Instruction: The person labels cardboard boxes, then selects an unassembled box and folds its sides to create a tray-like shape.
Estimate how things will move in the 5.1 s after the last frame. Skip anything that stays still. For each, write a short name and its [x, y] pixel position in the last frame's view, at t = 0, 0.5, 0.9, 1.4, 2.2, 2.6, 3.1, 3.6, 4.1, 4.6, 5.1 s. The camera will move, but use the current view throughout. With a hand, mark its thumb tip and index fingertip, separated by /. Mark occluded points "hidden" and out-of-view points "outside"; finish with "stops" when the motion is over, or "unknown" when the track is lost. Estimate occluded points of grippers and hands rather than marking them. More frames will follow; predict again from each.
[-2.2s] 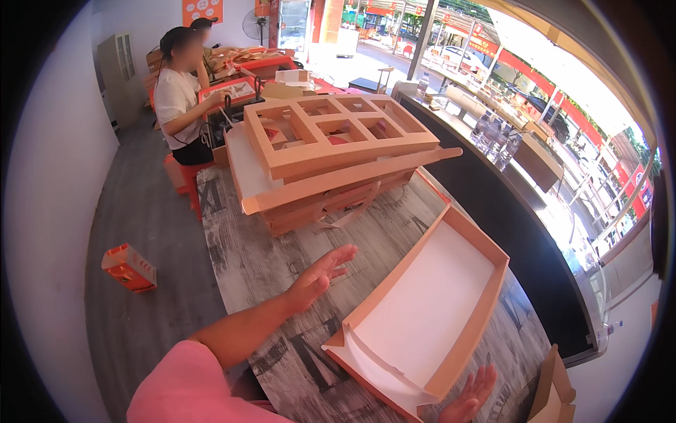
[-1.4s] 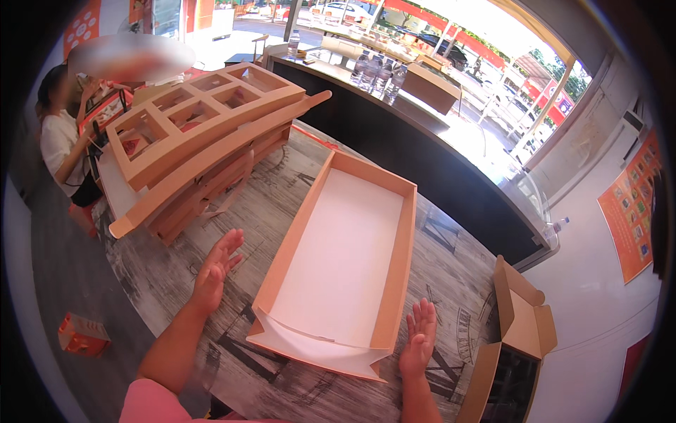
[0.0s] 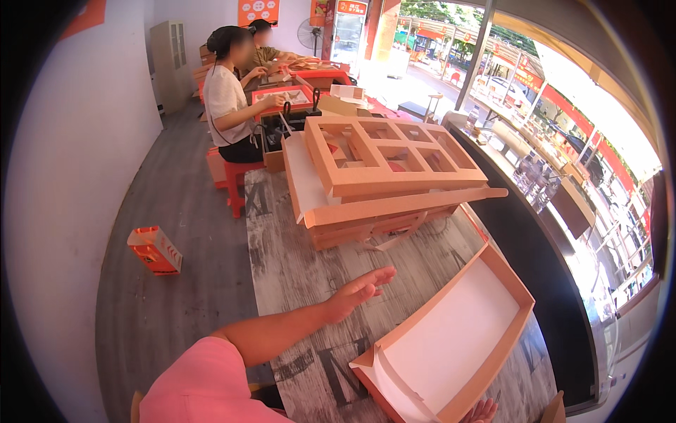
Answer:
shallow cardboard tray with white interior: [452, 336] [456, 333] [457, 333] [455, 333] [452, 332] [448, 330] [445, 329] [440, 326] [436, 325] [439, 323] [446, 322]
left hand: [371, 285]/[391, 269] [388, 366]/[413, 344] [391, 360]/[392, 360] [380, 363]/[390, 362] [369, 363]/[384, 361] [358, 364]/[361, 359] [352, 372]/[360, 360] [348, 379]/[353, 367] [352, 382]/[364, 379] [351, 379]/[357, 373] [358, 370]/[357, 361]
right hand: [483, 419]/[493, 405] [452, 421]/[471, 410] outside/[444, 418] outside/[444, 418] outside/[445, 420] outside outside/[457, 416] outside/[444, 416] outside/[455, 417] outside/[458, 410] [429, 422]/[439, 413]

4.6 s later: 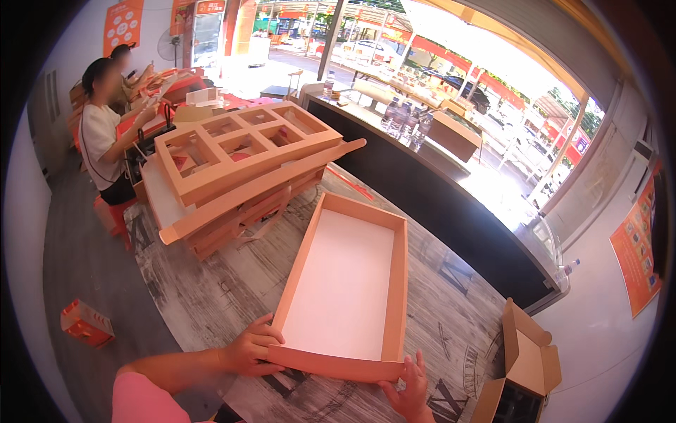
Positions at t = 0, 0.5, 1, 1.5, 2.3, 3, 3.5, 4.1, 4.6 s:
shallow cardboard tray with white interior: [343, 286] [349, 283] [351, 283] [350, 281] [350, 283] [347, 284] [350, 285] [349, 291] [351, 304]
left hand: [284, 368]/[285, 360] [285, 357]/[281, 349] [289, 352]/[275, 345] [292, 350]/[287, 333] [295, 356]/[288, 347] [305, 369]/[295, 352] [306, 372]/[298, 359] [299, 366]/[296, 360] [244, 297]/[239, 292]
right hand: [380, 386]/[404, 358] [383, 379]/[385, 368] [386, 379]/[387, 366] [383, 379]/[383, 365] [371, 383]/[372, 368] [362, 380]/[365, 364] [365, 379]/[366, 367] [367, 386]/[366, 380] [368, 400]/[369, 390]

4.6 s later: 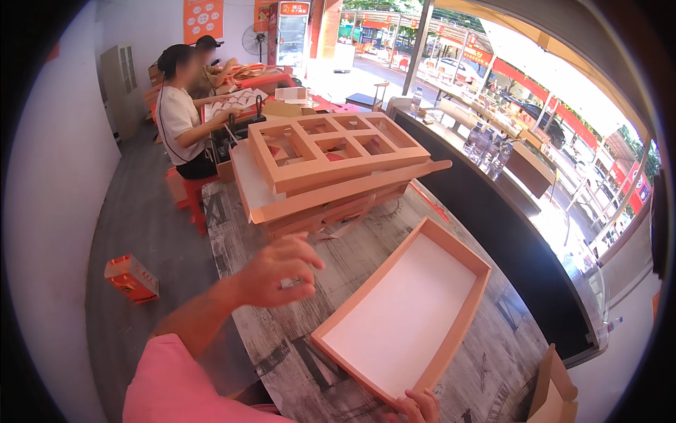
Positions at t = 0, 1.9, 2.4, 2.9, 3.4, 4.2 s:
cardboard insert with six cutouts: [337, 139] [467, 235] [440, 308] [437, 308] [427, 310] [421, 296]
left hand: [310, 287]/[307, 281] [372, 316]/[383, 309] [377, 381]/[394, 376] [345, 343]/[353, 308] [327, 363]/[334, 336] [339, 346]/[349, 331]
right hand: [396, 410]/[401, 400] [390, 406]/[452, 362] [403, 396]/[442, 374] [408, 405]/[448, 382] [429, 422]/[463, 382] [420, 395]/[436, 379]

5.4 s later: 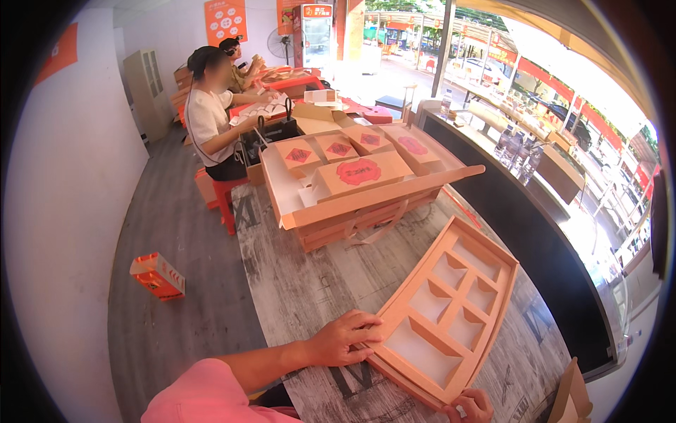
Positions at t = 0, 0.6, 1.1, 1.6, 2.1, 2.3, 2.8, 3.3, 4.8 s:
shallow cardboard tray with white interior: [446, 314] [445, 312] [445, 307] [431, 330] [428, 327] [426, 326] [424, 320] stops
cardboard insert with six cutouts: [449, 309] [448, 309] [447, 305] [432, 330] [430, 328] [427, 327] stops
left hand: [370, 349]/[379, 338] [368, 363]/[371, 349] [368, 370]/[374, 358] outside [383, 318]/[408, 293] [382, 322]/[403, 293] [388, 318]/[402, 291] [391, 303]/[400, 282] [391, 305]/[397, 281]
right hand: [451, 405]/[459, 401] [437, 412]/[446, 398] [443, 408]/[451, 393] [490, 393]/[501, 380] [460, 402]/[481, 377] [472, 393]/[488, 373] [475, 390]/[479, 380] [478, 385]/[485, 379] [478, 386]/[483, 378]

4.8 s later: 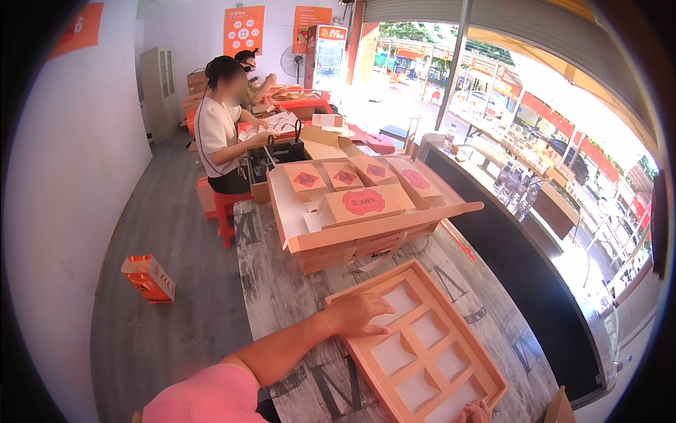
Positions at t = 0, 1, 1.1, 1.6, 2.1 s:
left hand: [386, 332]/[393, 310] [382, 332]/[390, 314] [382, 331]/[389, 314] [377, 326]/[380, 320] [378, 323]/[380, 319]

